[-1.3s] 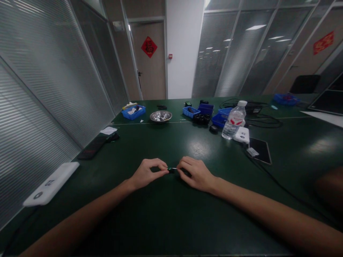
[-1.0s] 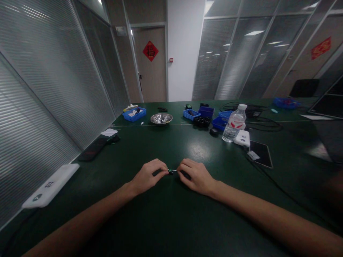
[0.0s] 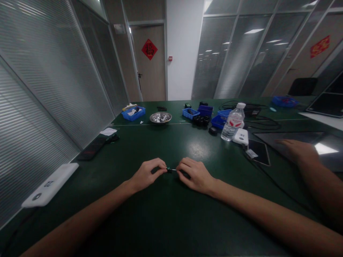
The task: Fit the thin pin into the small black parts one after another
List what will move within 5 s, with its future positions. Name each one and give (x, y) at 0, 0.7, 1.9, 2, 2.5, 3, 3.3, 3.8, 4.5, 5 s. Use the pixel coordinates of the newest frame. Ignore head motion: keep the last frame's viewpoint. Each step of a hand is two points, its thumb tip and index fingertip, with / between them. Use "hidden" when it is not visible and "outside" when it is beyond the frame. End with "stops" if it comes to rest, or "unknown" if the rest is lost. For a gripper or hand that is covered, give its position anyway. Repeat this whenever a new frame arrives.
left hand: (165, 172)/(167, 172) (166, 175)/(167, 174) (168, 178)/(169, 177) (168, 179)/(170, 177) (168, 178)/(170, 174) (169, 178)/(172, 171) (169, 178)/(172, 170) (168, 177)/(171, 176) (165, 170)/(168, 166) (165, 170)/(168, 166)
right hand: (180, 173)/(178, 172) (180, 173)/(178, 172) (180, 177)/(177, 175) (179, 177)/(176, 175) (179, 176)/(175, 171) (179, 173)/(177, 169) (179, 172)/(176, 168) (178, 176)/(175, 173) (180, 168)/(176, 164) (179, 169)/(177, 166)

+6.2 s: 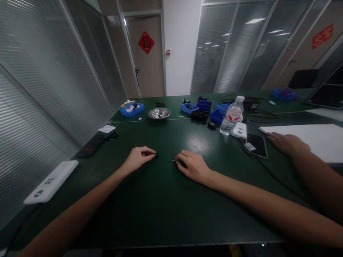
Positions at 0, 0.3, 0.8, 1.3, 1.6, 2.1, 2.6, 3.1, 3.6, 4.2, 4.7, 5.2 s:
small black part: (154, 155) (132, 137) (109, 135) (101, 133) (99, 134) hidden hidden hidden hidden hidden hidden hidden
small black part: hidden hidden hidden hidden hidden hidden (100, 136) (113, 133) (169, 177) (167, 177) (166, 166) (166, 167)
left hand: (155, 157)/(156, 153) (130, 139)/(129, 135) (107, 134)/(104, 133) (100, 136)/(98, 133) (98, 135)/(95, 134) unknown

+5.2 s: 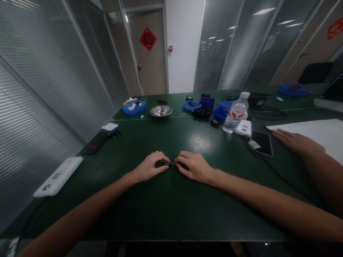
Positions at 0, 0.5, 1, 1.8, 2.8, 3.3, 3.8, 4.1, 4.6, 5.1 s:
left hand: (169, 168)/(171, 165) (169, 170)/(172, 166) (169, 169)/(172, 165) (169, 169)/(172, 164) (167, 164)/(171, 162) (165, 160)/(168, 157) (165, 161)/(166, 158) (164, 161)/(166, 157) (165, 162)/(167, 159) (167, 167)/(170, 164)

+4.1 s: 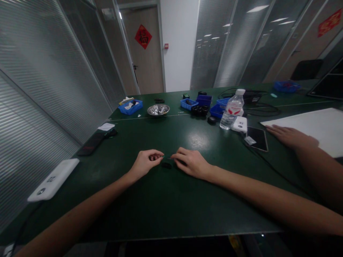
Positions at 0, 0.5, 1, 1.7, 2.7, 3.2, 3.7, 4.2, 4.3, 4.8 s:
small black part: (167, 166) (167, 166) (167, 165) (114, 133) hidden hidden hidden hidden hidden hidden
left hand: (162, 159)/(164, 156) (163, 160)/(165, 157) (165, 166)/(168, 163) (114, 133)/(112, 132) (105, 133)/(101, 131) (96, 133)/(92, 133) (91, 128)/(92, 128) (98, 133)/(95, 132) stops

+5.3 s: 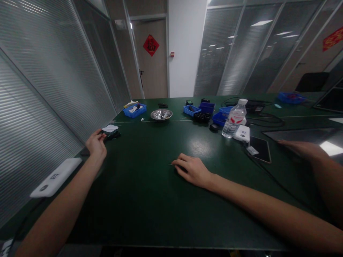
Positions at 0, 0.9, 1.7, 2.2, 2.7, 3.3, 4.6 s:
small black part: (103, 135) (166, 169) stops
left hand: (102, 136)/(100, 132) (164, 170)/(169, 168) (166, 172)/(168, 170) (166, 173)/(170, 170) (166, 173)/(170, 170) (166, 174)/(171, 170) (166, 176)/(171, 171)
right hand: (178, 168)/(172, 164) (177, 167)/(173, 163) (177, 169)/(178, 169) (176, 170)/(177, 169) (176, 170)/(176, 168) (176, 172)/(175, 169) (176, 173)/(175, 172)

